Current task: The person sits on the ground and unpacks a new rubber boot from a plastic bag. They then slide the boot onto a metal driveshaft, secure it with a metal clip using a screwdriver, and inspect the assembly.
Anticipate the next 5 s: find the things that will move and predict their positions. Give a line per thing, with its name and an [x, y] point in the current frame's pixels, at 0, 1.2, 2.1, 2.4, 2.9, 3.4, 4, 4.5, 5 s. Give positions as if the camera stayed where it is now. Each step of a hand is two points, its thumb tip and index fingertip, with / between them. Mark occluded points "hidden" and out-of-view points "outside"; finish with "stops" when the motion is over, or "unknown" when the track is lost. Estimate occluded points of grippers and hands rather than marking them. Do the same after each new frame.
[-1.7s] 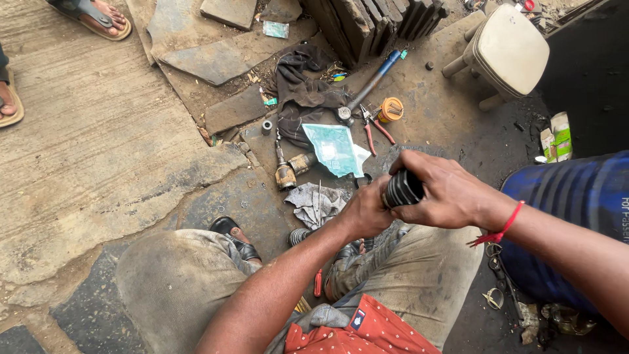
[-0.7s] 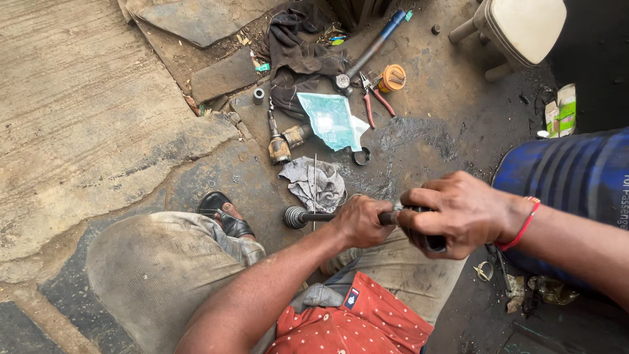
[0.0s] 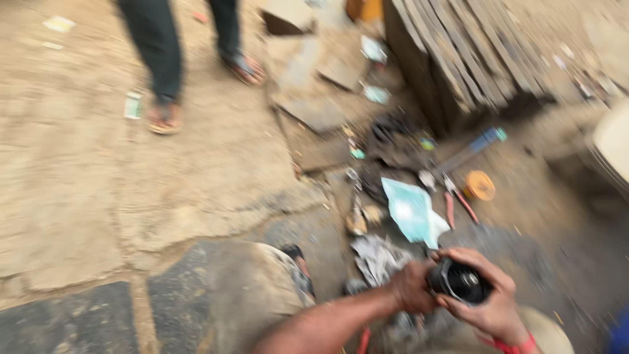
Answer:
metal driveshaft: [408, 286] [391, 268] [393, 271] [394, 272] [400, 275] [391, 267] [385, 257] stops
black ribbed rubber boot: [459, 280] [441, 221] [434, 229] [446, 240] [431, 245] [430, 239] [403, 217] [400, 221] [383, 247]
left hand: [446, 300]/[448, 274] [433, 247]/[433, 232] [427, 258]/[425, 240] [427, 268]/[424, 265] [429, 270]/[424, 258] [422, 263]/[422, 251] [389, 216]/[405, 228] [383, 217]/[401, 227] [388, 260]/[392, 236]
right hand: [441, 298]/[450, 257] [434, 236]/[457, 207] [412, 227]/[449, 214] [432, 258]/[447, 204] [413, 242]/[434, 222] [413, 251]/[448, 218] [445, 236]/[415, 230] [475, 232]/[455, 220] [532, 239]/[528, 220]

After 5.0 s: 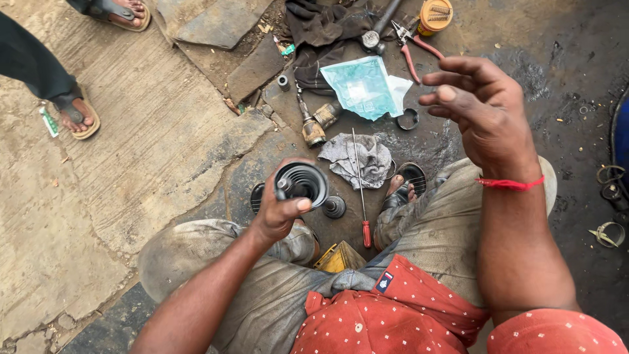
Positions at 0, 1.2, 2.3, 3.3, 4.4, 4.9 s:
metal driveshaft: [310, 196] [311, 172] [314, 158] [254, 197] [264, 191] [300, 208]
black ribbed rubber boot: [301, 186] [330, 200] [331, 181] [287, 187] [300, 191] [320, 210]
black rubber ring: [407, 119] hidden hidden [384, 140] [356, 166] [334, 153]
wavy metal clip: hidden hidden hidden [363, 122] [325, 140] [333, 119]
left hand: [305, 201]/[311, 163] [329, 224]/[334, 159] [333, 214]/[336, 144] [330, 216]/[328, 151] [324, 215]/[327, 162] [331, 232]/[343, 180]
right hand: [448, 90]/[443, 63] [418, 103]/[430, 102] [362, 195]/[368, 187] [370, 130]/[379, 122] [349, 135]/[350, 136] [342, 114]/[340, 120]

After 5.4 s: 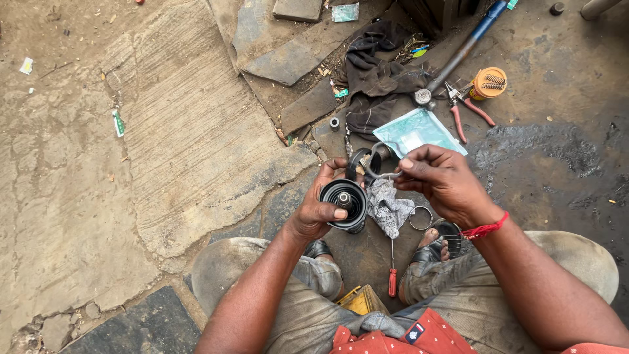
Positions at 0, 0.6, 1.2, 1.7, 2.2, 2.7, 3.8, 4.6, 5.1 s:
metal driveshaft: [344, 201] [346, 223] [332, 239] [323, 288] stops
black ribbed rubber boot: [343, 204] [344, 224] [332, 237] outside stops
black rubber ring: [358, 165] [368, 176] [379, 172] [371, 230] [375, 226] [378, 238] [373, 210] [374, 197] [379, 207]
wavy metal clip: [381, 161] [375, 191] [385, 187] [387, 236] [385, 229] [381, 242] [373, 209] [375, 203] [377, 210]
left hand: [342, 215]/[348, 161] [330, 187]/[367, 174] [338, 173]/[369, 189] [355, 203]/[389, 217] [359, 200]/[388, 202] [364, 199]/[392, 226] [368, 204]/[371, 190] [369, 211]/[369, 192] [369, 217]/[366, 200]
right hand: [408, 163]/[406, 164] [387, 182]/[385, 180] [394, 178]/[400, 172] [391, 225]/[392, 215] [384, 221]/[379, 209] [382, 234]/[371, 222] [394, 207]/[382, 188] [388, 206]/[379, 180] [381, 221]/[382, 195]

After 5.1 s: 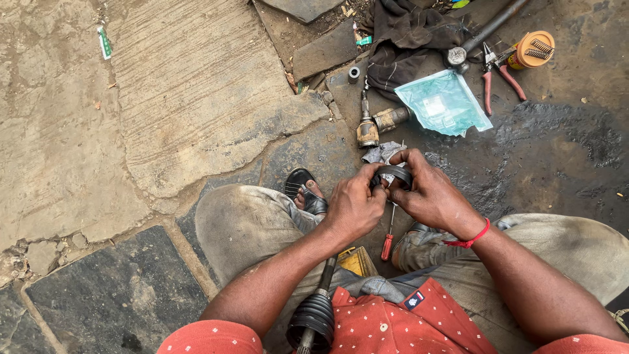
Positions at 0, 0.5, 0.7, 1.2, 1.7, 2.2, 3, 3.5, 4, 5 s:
metal driveshaft: [328, 270] [328, 270] [328, 270] [328, 270] [328, 270] [345, 270] [380, 281] [409, 231] [395, 220] [378, 206]
black ribbed rubber boot: [312, 321] [312, 321] [312, 321] [312, 321] [312, 321] [311, 332] [353, 270] [398, 210] [403, 210] [411, 195]
black rubber ring: [392, 177] [397, 184] [401, 188] [396, 188] [383, 178] [424, 178] [446, 196] [407, 209] [409, 207] [424, 189]
wavy metal clip: [390, 180] [396, 181] [394, 181] [388, 180] [383, 179] [424, 181] [445, 201] [407, 211] [407, 210] [425, 192]
left hand: [381, 186]/[380, 167] [384, 189]/[384, 173] [384, 194]/[388, 181] [382, 190]/[385, 173] [372, 179]/[372, 158] [289, 348]/[323, 301] [349, 291]/[356, 277] [400, 227]/[407, 188] [413, 239]/[394, 156] [432, 231]/[414, 150]
right hand: [392, 192]/[397, 164] [389, 187]/[384, 163] [393, 185]/[386, 169] [389, 180]/[388, 170] [398, 209]/[393, 150] [417, 203]/[424, 145] [417, 234]/[448, 158] [387, 256]/[392, 178] [399, 260]/[389, 188] [414, 230]/[404, 140]

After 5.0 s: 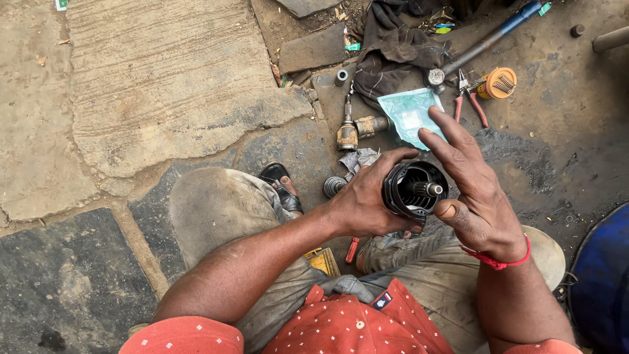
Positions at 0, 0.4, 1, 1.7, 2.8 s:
metal driveshaft: [398, 189] [381, 193] [369, 185] [359, 183] [397, 192]
black ribbed rubber boot: [410, 190] [409, 198] [406, 180] [403, 178] [396, 195]
black rubber ring: [416, 189] [419, 197] [417, 179] [413, 178] [395, 196]
wavy metal clip: [416, 192] hidden hidden hidden [395, 197]
left hand: [416, 229]/[412, 151] [412, 232]/[423, 196] [423, 199]/[412, 151] [418, 188]/[401, 145] [398, 229]/[399, 160]
right hand: [428, 214]/[421, 134] [398, 221]/[382, 177] [399, 197]/[423, 129] [394, 188]/[394, 160] [397, 235]/[401, 163]

